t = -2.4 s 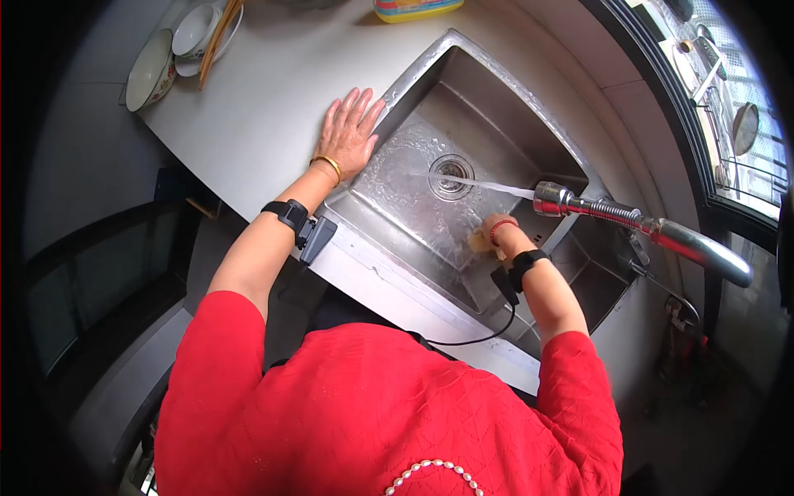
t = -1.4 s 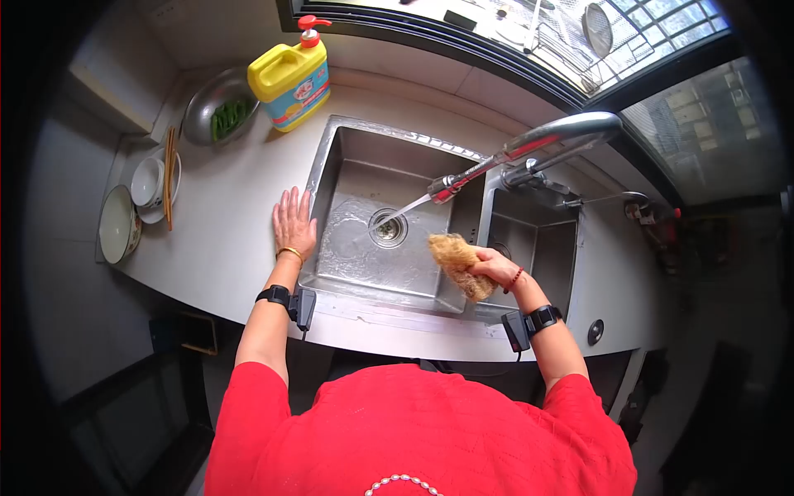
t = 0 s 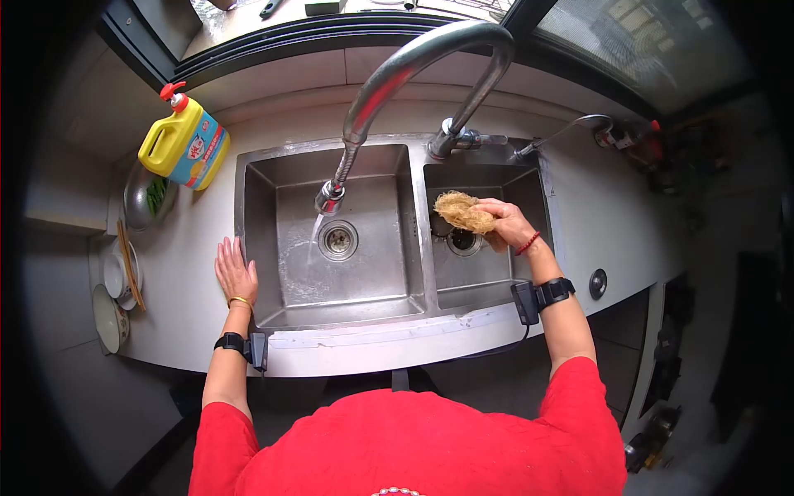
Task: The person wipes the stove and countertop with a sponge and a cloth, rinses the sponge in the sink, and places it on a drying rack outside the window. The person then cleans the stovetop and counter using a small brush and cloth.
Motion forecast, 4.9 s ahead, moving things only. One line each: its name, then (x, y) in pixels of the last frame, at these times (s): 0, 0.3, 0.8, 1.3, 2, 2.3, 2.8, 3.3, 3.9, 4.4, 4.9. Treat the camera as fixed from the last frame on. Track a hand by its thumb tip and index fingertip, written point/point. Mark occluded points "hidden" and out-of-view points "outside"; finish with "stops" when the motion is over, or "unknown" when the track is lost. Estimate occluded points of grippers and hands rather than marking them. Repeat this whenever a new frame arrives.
tan loofah sponge: (463, 212) (466, 263) (500, 150) (472, 253) (577, 166) (537, 120) (566, 148) (581, 126) (591, 129) (544, 204) (530, 166)
right hand: (481, 222)/(471, 211) (484, 260)/(477, 254) (506, 165)/(501, 150) (492, 250)/(481, 239) (596, 180)/(587, 165) (560, 134)/(544, 118) (571, 144)/(563, 138) (571, 130)/(567, 119) (592, 141)/(588, 134) (560, 210)/(550, 203) (538, 182)/(529, 173)

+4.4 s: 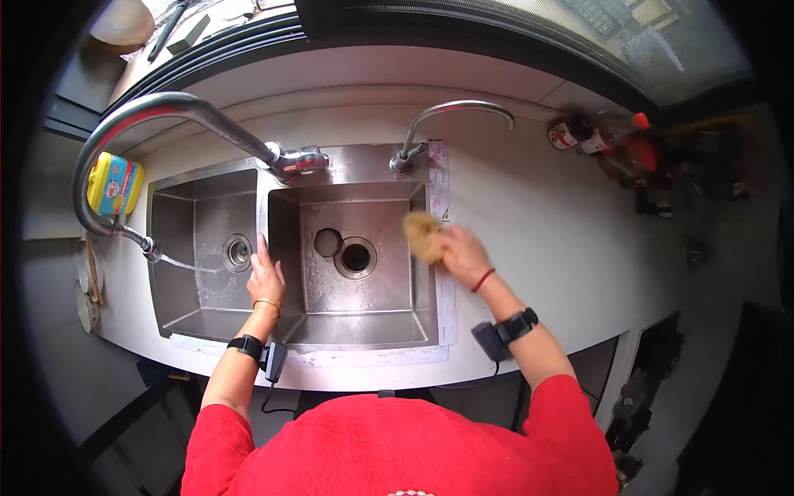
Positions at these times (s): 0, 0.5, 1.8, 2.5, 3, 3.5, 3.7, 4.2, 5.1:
tan loofah sponge: (423, 236) (422, 175) (388, 262) (263, 303) (163, 323) (183, 339) (185, 333) (186, 328) (204, 337)
round metal sink strainer: (328, 242) (328, 242) (328, 242) (328, 242) (322, 244) (355, 245) (371, 250) (357, 256) (356, 257)
left hand: (277, 263)/(257, 234) (277, 265)/(257, 236) (274, 266)/(254, 237) (228, 327)/(232, 308) (148, 335)/(148, 322) (170, 343)/(171, 333) (172, 337)/(172, 327) (172, 333)/(174, 322) (189, 343)/(189, 331)
right hand: (448, 244)/(435, 233) (416, 205)/(408, 192) (371, 265)/(365, 251) (283, 316)/(277, 297) (309, 269)/(299, 255) (336, 257)/(333, 234) (352, 254)/(358, 240) (368, 281)/(357, 265) (372, 270)/(362, 261)

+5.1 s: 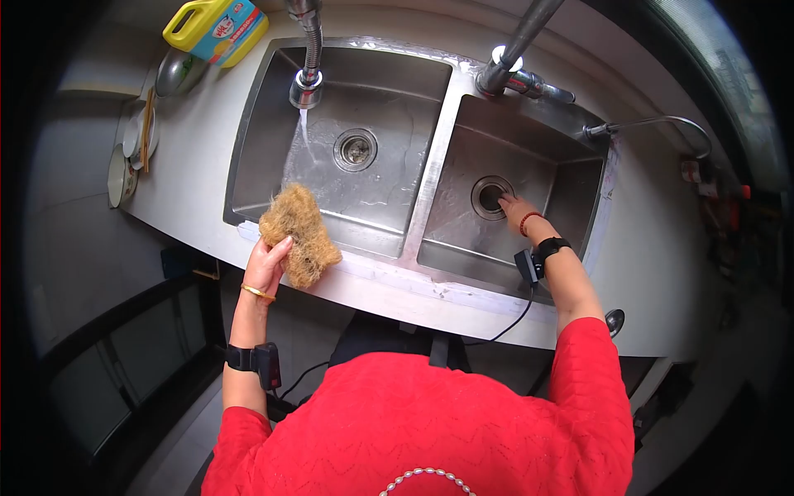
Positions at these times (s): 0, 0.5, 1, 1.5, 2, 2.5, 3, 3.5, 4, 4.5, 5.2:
tan loofah sponge: (299, 234) (292, 209) (278, 5) outside outside stops
left hand: (288, 238)/(288, 222) (265, 211)/(272, 198) outside unknown
right hand: (510, 216)/(499, 204) (513, 200)/(518, 209) (517, 244)/(510, 242) (541, 276)/(537, 271) (499, 255)/(495, 250) (514, 284)/(513, 272) (547, 102)/(572, 90) (538, 178)/(552, 154) (550, 303)/(550, 294) (526, 315)/(549, 295) (510, 319)/(544, 294)

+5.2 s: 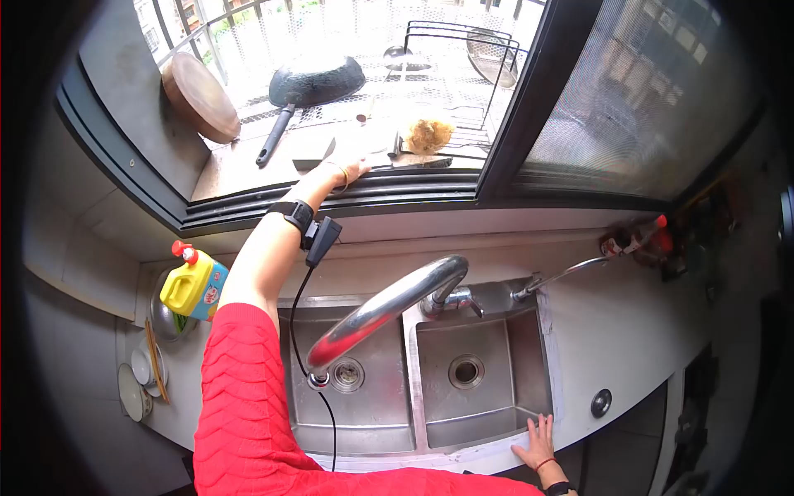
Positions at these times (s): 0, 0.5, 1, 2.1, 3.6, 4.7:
small black brush: (412, 165) (298, 141) outside (670, 430) (710, 339) (717, 345)
left hand: (370, 169)/(363, 162) (234, 173)/(238, 165) (366, 464)/(376, 447) (646, 432)/(649, 423) (706, 341)/(707, 336) (703, 348)/(706, 342)
right hand: (513, 450)/(531, 422) (511, 446)/(529, 420) (516, 445)/(528, 424) outside/(633, 491) (684, 420)/(692, 404) (694, 417)/(700, 408)

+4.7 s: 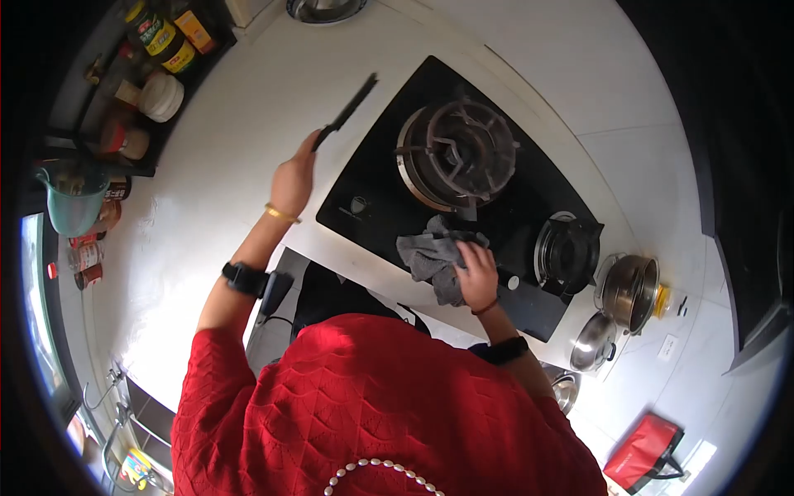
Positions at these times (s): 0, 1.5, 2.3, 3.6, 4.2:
small black brush: (347, 112) (269, 209) (270, 193) (283, 178) (250, 197)
gray cloth: (440, 258) (482, 229) (452, 261) (505, 287) (421, 279)
left hand: (312, 155)/(317, 130) (239, 259)/(241, 235) (233, 242)/(238, 218) (248, 222)/(253, 201) (220, 245)/(224, 223)
right hand: (460, 267)/(465, 243) (487, 236)/(498, 215) (472, 271)/(482, 250) (510, 289)/(524, 270) (411, 281)/(431, 258)

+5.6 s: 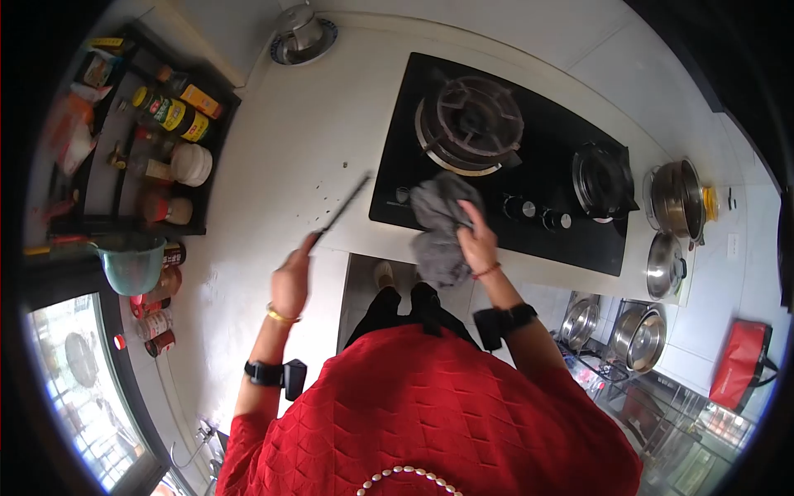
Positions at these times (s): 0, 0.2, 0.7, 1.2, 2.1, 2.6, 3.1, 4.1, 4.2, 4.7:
small black brush: (341, 211) (457, 203) (419, 187) (354, 138) (404, 140) (370, 153) (392, 171) (397, 167) (393, 168) (399, 172)
gray cloth: (444, 228) (493, 235) (489, 232) (443, 197) (467, 233) stops
left hand: (308, 261)/(314, 235) (402, 242)/(427, 211) (380, 232)/(401, 197) (325, 201)/(334, 163) (365, 169)/(383, 143) (359, 203)/(368, 172) (374, 216)/(380, 187) (372, 211)/(379, 183) (371, 221)/(381, 189) (369, 218)/(375, 186)
right hand: (462, 227)/(464, 202) (505, 240)/(510, 216) (500, 234)/(505, 212) (454, 182)/(465, 166) (480, 232)/(484, 206) stops

